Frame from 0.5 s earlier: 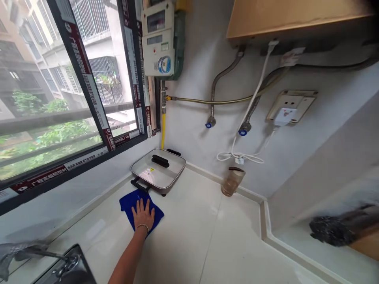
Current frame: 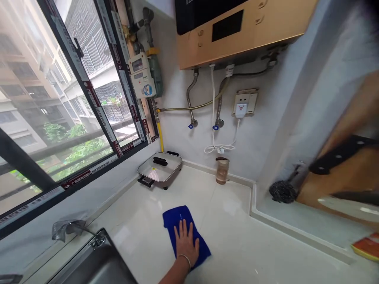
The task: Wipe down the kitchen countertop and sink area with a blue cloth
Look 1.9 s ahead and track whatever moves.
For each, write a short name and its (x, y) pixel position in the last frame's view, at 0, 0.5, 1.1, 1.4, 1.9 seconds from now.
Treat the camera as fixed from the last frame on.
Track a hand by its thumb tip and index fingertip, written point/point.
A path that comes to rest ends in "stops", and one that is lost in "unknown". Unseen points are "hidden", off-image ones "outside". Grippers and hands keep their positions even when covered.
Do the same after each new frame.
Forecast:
blue cloth: (185, 234) outside outside (242, 275) (170, 264)
left hand: (198, 241)/(191, 223) outside outside outside/(259, 277) (182, 279)/(181, 257)

